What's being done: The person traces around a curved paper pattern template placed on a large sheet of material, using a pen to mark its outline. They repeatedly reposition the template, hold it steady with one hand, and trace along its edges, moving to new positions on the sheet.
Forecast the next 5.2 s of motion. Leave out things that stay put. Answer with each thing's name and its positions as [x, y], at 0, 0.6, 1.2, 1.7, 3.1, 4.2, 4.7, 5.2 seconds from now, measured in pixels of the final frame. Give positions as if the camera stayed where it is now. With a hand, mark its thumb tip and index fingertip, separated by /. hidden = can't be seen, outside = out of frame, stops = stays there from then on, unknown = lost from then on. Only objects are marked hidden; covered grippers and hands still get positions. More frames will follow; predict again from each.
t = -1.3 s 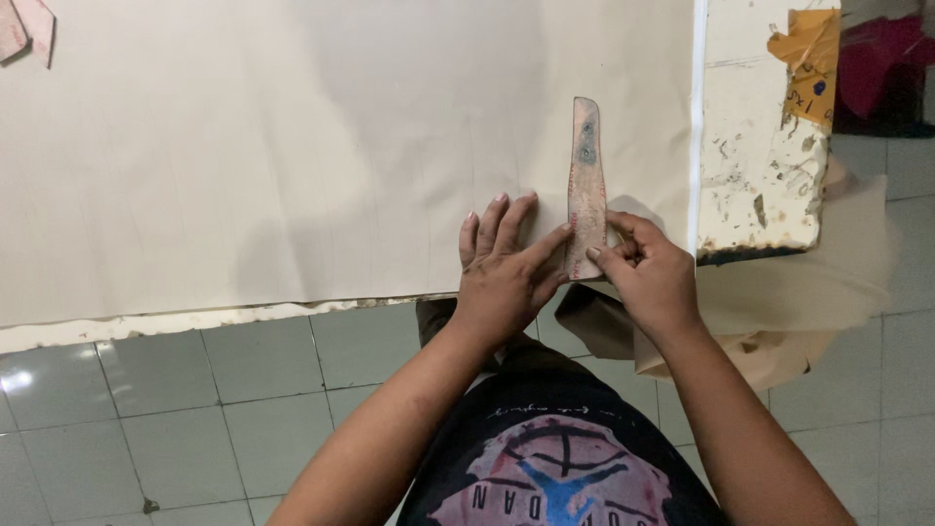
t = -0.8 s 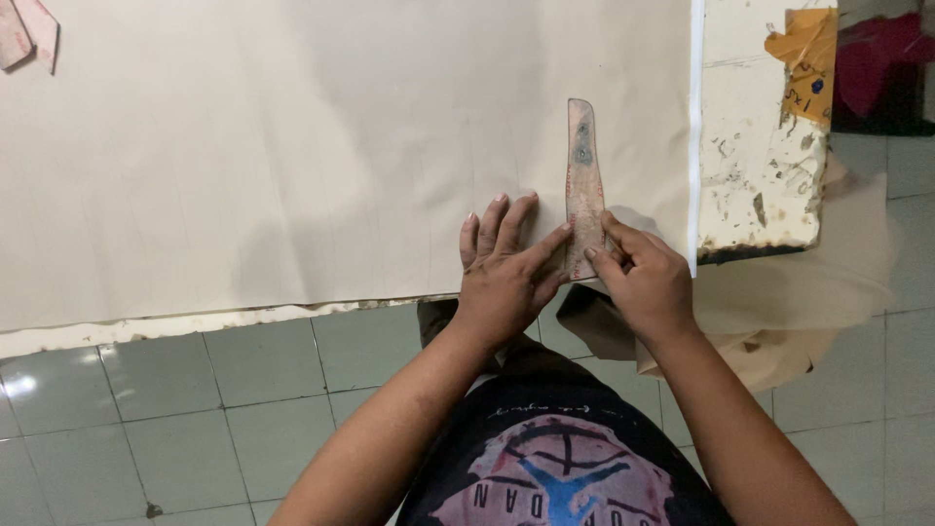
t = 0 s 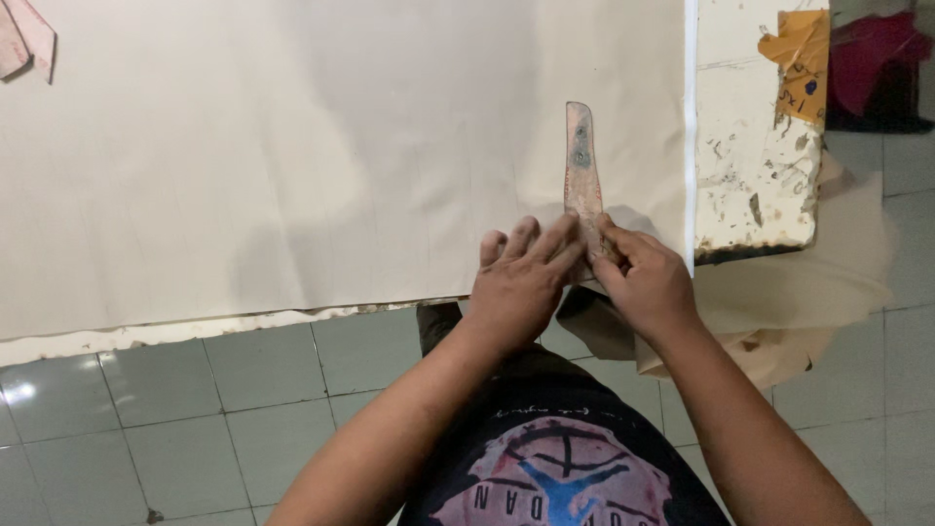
thin gold pen: hidden [587, 210] [597, 118] [600, 87] [633, 292] [598, 217] [636, 173] [621, 151]
left hand: [560, 279]/[576, 236] [586, 293]/[581, 256] [594, 250]/[585, 239] [586, 235]/[585, 199] [580, 219]/[584, 189] [567, 195]/[578, 199] [565, 218]/[577, 194] [569, 219]/[577, 195]
right hand: [597, 255]/[604, 217] [577, 219]/[579, 216] [580, 129]/[583, 124] [582, 94]/[584, 90] [626, 296]/[624, 286] [588, 218]/[586, 207] [630, 180]/[627, 172] [614, 151]/[613, 147]

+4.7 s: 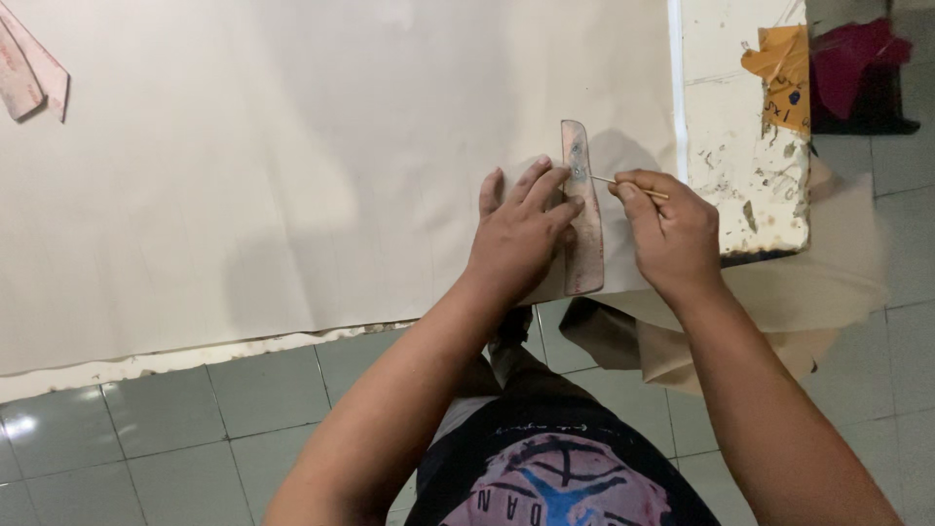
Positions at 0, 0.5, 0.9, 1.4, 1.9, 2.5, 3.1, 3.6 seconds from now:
curved pink paper template with a dark smudge: [581, 207] [581, 206] [581, 208] [575, 212] [630, 252] [621, 200] stops
thin gold pen: [631, 187] [615, 166] [604, 156] [640, 258] [687, 245] [661, 220] stops
left hand: [564, 232]/[575, 208] [568, 233]/[574, 209] [567, 234]/[573, 211] [580, 260]/[556, 222] [601, 261]/[607, 216] [608, 277]/[567, 212] [607, 272]/[574, 213] [609, 272]/[604, 213]
right hand: [626, 193]/[621, 186] [608, 167]/[607, 163] [599, 150]/[599, 147] [626, 261]/[605, 253] [662, 261]/[654, 257] [638, 223]/[648, 222] [632, 234]/[648, 196] [631, 234]/[643, 194]

